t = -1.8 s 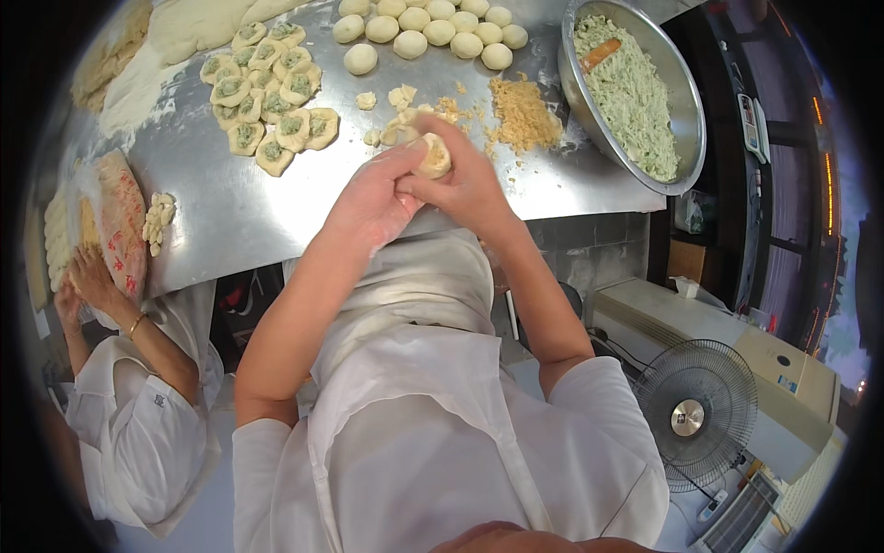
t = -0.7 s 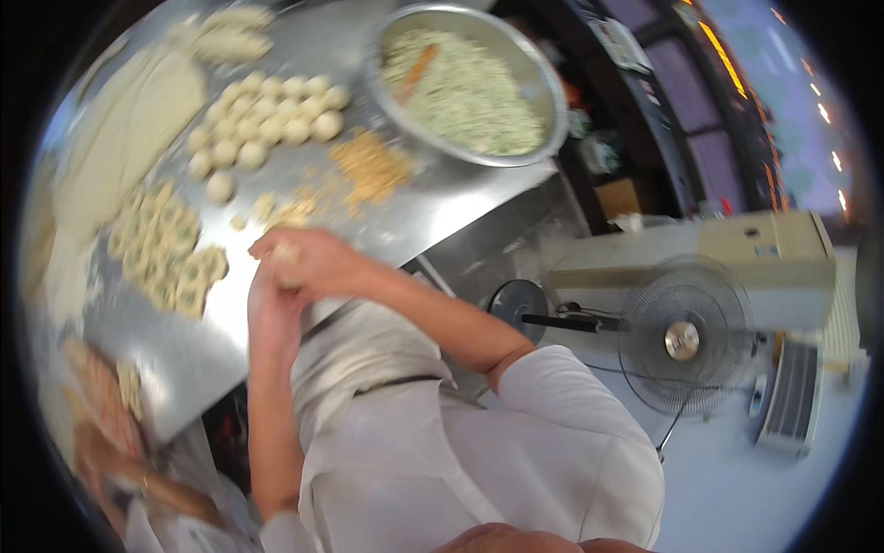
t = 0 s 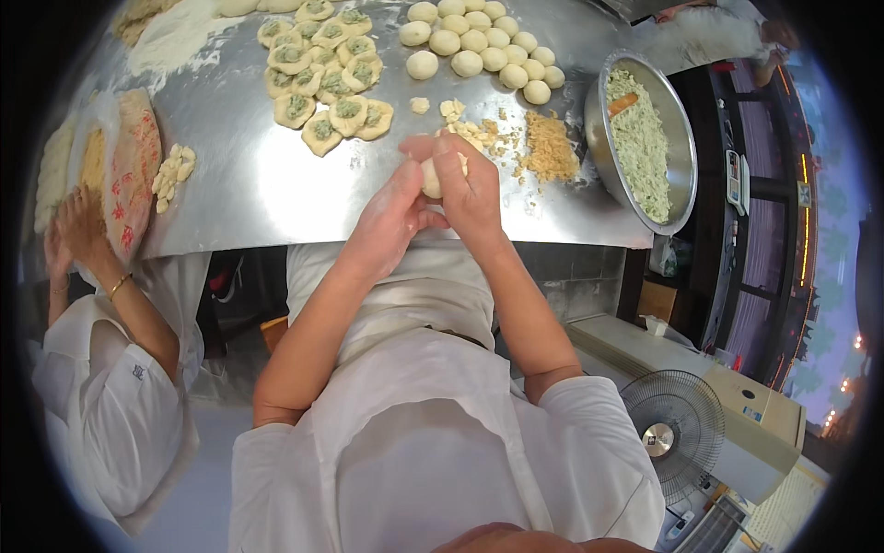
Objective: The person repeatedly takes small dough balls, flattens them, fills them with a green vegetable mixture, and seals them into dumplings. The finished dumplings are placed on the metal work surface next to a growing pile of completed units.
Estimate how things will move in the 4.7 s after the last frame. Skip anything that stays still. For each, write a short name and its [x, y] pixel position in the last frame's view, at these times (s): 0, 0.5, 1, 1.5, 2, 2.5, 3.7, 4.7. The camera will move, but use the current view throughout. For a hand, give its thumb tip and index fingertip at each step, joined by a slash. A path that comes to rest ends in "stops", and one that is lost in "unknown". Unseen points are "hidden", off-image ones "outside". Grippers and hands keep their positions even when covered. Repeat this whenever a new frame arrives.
filled dough dumpling: [439, 176] [431, 189] [435, 201] [428, 208] [368, 191] [384, 189] [485, 82] [485, 82]
filled dough dumpling: [348, 112] [348, 112] [348, 112] [348, 112] [348, 112] [348, 112] [415, 152] [497, 154]
pinch of orange shredded filling: hidden hidden hidden hidden hidden hidden [550, 160] [511, 152]
left hand: [407, 148]/[446, 161] [400, 161]/[443, 183] [406, 163]/[445, 167] [422, 169]/[446, 190] [378, 180]/[377, 166] [317, 183]/[320, 162] [414, 136]/[427, 131] [498, 140]/[504, 140]
right hand: [434, 147]/[420, 126] [428, 164]/[407, 153] [431, 176]/[413, 160] [434, 185]/[434, 175] [454, 144]/[455, 121] [379, 215]/[384, 163] [550, 164]/[560, 153] [518, 170]/[531, 136]

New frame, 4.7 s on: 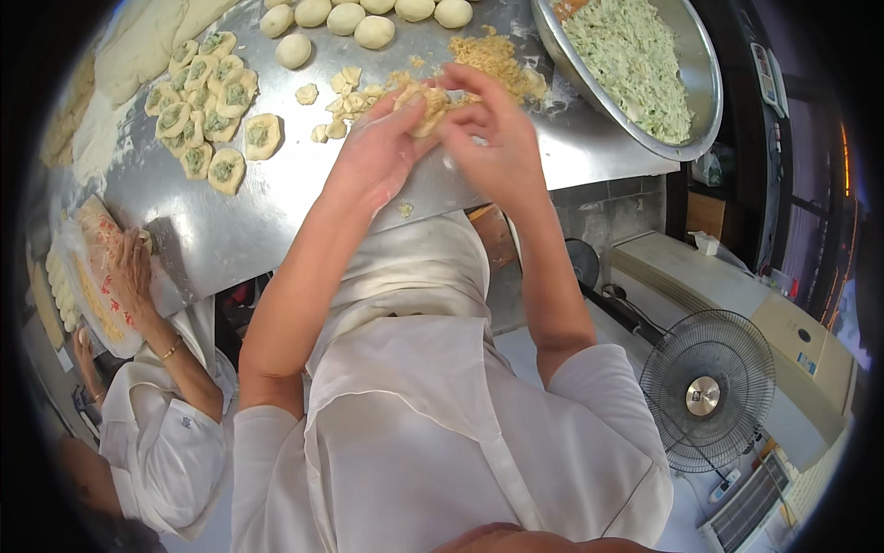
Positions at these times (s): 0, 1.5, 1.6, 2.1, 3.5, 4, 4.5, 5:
filled dough dumpling: [421, 108] [400, 123] [405, 124] [416, 131] [367, 163] [341, 177] [346, 169] [341, 179]
pinch of orange shredded filling: [435, 101] [400, 117] [405, 119] [407, 126] hidden hidden hidden hidden
left hand: [414, 91]/[431, 85] [385, 115]/[399, 98] [388, 117]/[402, 101] [380, 127]/[402, 120] [358, 160]/[370, 144] [289, 172]/[328, 159] [304, 168]/[345, 155] [289, 189]/[337, 171]
right hand: [444, 123]/[450, 73] [402, 153]/[417, 82] [394, 158]/[410, 87] [385, 152]/[384, 85] [350, 191]/[343, 134] [317, 185]/[306, 159] [310, 199]/[301, 128] [311, 189]/[291, 131]

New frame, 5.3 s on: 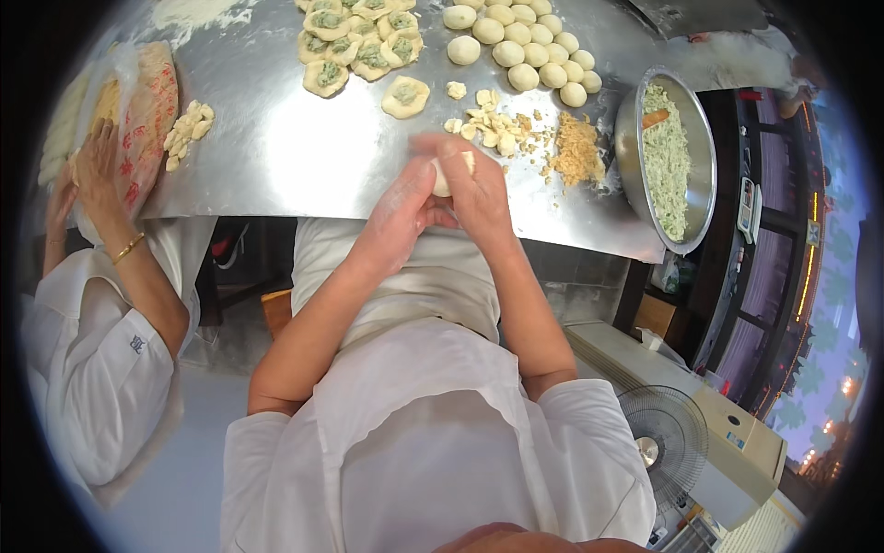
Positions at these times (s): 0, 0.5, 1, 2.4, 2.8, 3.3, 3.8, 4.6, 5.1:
filled dough dumpling: [449, 174] [437, 174] [409, 173] [494, 69] stops
filled dough dumpling: [405, 97] [405, 97] [405, 97] [405, 97] [388, 106] [463, 164] [549, 165] [534, 156] [537, 159]
pinch of orange shredded filling: hidden hidden hidden hidden [565, 171] [569, 169] [570, 169] [548, 159] [545, 159]
left hand: [421, 154]/[457, 162] [416, 153]/[451, 151] [420, 160]/[420, 140] [383, 130]/[396, 94] [382, 112]/[388, 80] [473, 149]/[478, 148] [558, 145]/[561, 151] [548, 153]/[550, 143] [546, 155]/[538, 146]
right hand: [445, 147]/[424, 136] [437, 158]/[425, 142] [437, 184]/[446, 131] [563, 148]/[569, 140] [560, 178]/[598, 163] [559, 165]/[582, 159] [570, 181]/[580, 169] [559, 171]/[560, 163] [544, 181]/[572, 148]

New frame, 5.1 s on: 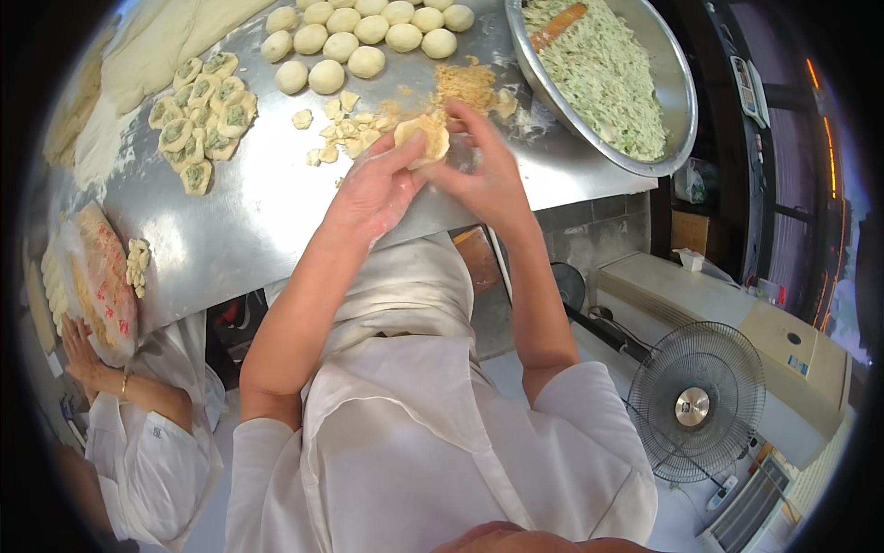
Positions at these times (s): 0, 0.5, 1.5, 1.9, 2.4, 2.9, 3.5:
filled dough dumpling: [421, 140] [425, 153] [356, 186] [341, 175] [327, 189] [354, 183] [338, 199]
pinch of orange shredded filling: [430, 135] [426, 147] [362, 180] hidden hidden hidden hidden
left hand: [418, 134]/[421, 123] [413, 146]/[427, 143] [340, 170]/[368, 163] [335, 166]/[353, 152] [287, 183]/[322, 164] [321, 177]/[361, 169] [305, 190]/[354, 182]
right hand: [436, 161]/[455, 108] [403, 170]/[411, 125] [336, 205]/[331, 130] [329, 203]/[330, 140] [307, 182]/[302, 162] [331, 177]/[318, 162] [315, 177]/[304, 183]

